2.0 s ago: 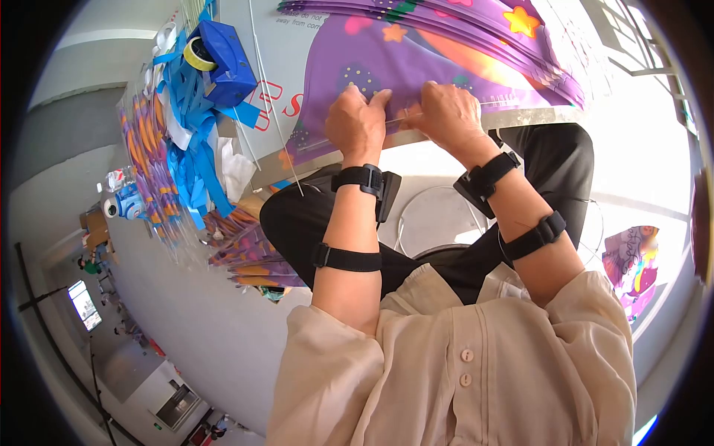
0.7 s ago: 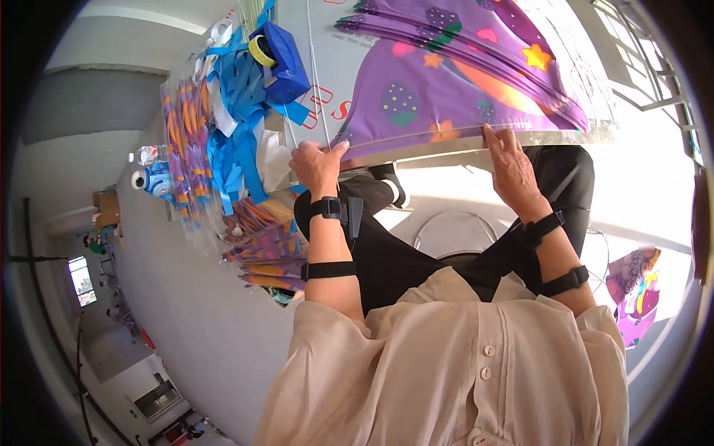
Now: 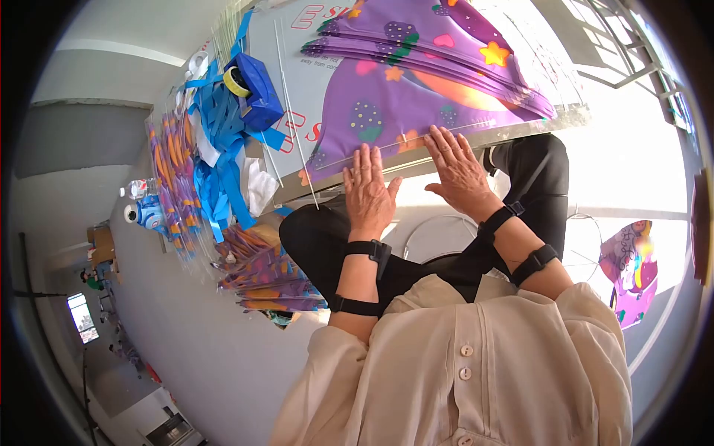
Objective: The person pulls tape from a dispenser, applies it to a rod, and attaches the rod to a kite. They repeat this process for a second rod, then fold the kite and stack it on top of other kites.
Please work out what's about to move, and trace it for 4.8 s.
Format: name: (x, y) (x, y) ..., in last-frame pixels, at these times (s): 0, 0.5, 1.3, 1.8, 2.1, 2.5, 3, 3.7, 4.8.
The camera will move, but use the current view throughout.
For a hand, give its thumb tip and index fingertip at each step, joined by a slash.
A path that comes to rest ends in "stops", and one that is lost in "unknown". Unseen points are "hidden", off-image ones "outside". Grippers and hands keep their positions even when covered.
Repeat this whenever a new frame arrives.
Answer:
purple patterned kite: (411, 109) (410, 106) (412, 109) (409, 99) (414, 67) (427, 26) (441, 39) stops
thin white kite rod: (397, 143) (397, 143) (402, 143) (388, 122) (390, 46) (459, 5) hidden hidden hidden
thin white kite rod: hidden hidden hidden hidden hidden hidden (537, 47) (533, 46) (402, 137)
left hand: (398, 178)/(374, 148) (330, 177)/(308, 166) (324, 145)/(321, 148) (304, 125)/(299, 115) (264, 96)/(277, 102) (356, 144)/(353, 142) (353, 149)/(348, 144) (353, 148)/(349, 143) (370, 145)/(370, 144)

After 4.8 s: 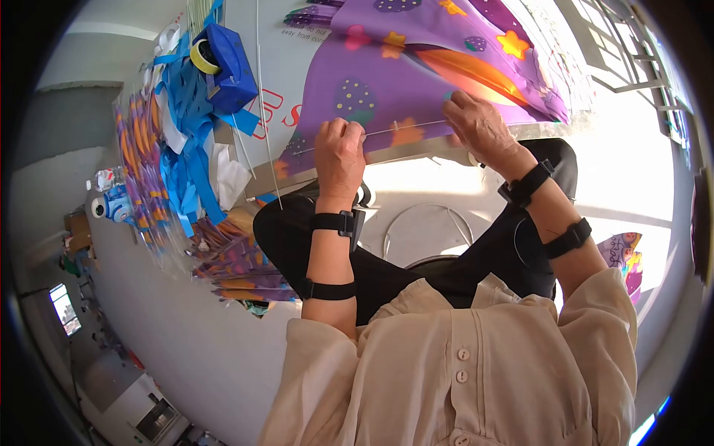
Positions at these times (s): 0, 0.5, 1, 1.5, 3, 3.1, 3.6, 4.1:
thin white kite rod: (399, 128) (380, 132) (396, 129) (383, 131) (389, 128) (390, 127) (361, 134) (316, 137)
left hand: (360, 135)/(360, 135) (359, 136)/(361, 135) (364, 136)/(366, 134) (359, 136)/(362, 136) (360, 134)/(361, 135) (361, 134)/(361, 135) (353, 137)/(351, 133) (267, 155)/(260, 160)
right hand: (453, 125)/(452, 115) (399, 129)/(399, 122) (403, 129)/(403, 126) (402, 130)/(402, 124) (404, 129)/(403, 127) (403, 130)/(403, 126) (398, 129)/(402, 122) (369, 133)/(369, 125)

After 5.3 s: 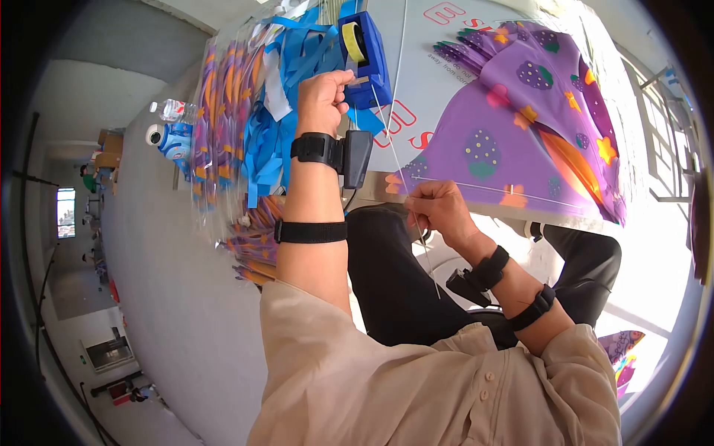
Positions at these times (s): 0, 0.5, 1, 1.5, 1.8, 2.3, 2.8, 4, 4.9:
long white rod: (398, 167) (393, 179) (387, 185) (395, 118) (399, 96) stops
strip of clear tape: (359, 83) (369, 171) (383, 225) (378, 214) (379, 206) (370, 213) (371, 214) (525, 203) (513, 199)
left hand: (350, 71)/(349, 75) (380, 230)/(379, 228) (399, 297)/(398, 295) (389, 308)/(388, 301) (388, 308)/(387, 303) (380, 321)/(378, 317) (375, 326)/(374, 322) (402, 196)/(401, 195) (412, 174)/(407, 177)
right hand: (407, 202)/(410, 210) (394, 201)/(395, 208) (388, 202)/(389, 211) (394, 145)/(397, 153) (379, 90)/(385, 98) (364, 95)/(374, 100) (367, 105)/(371, 104) (593, 214)/(593, 217) (581, 207)/(583, 212)

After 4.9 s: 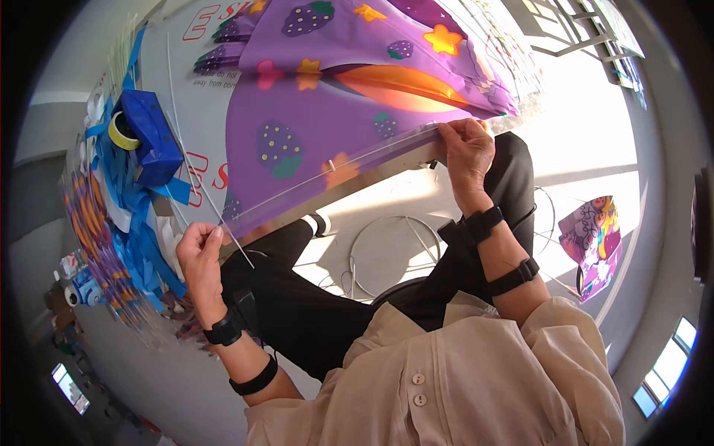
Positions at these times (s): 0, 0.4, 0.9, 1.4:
left hand: (217, 228)/(217, 232) (223, 224)/(223, 226) (230, 218)/(229, 220) (232, 217)/(228, 219)

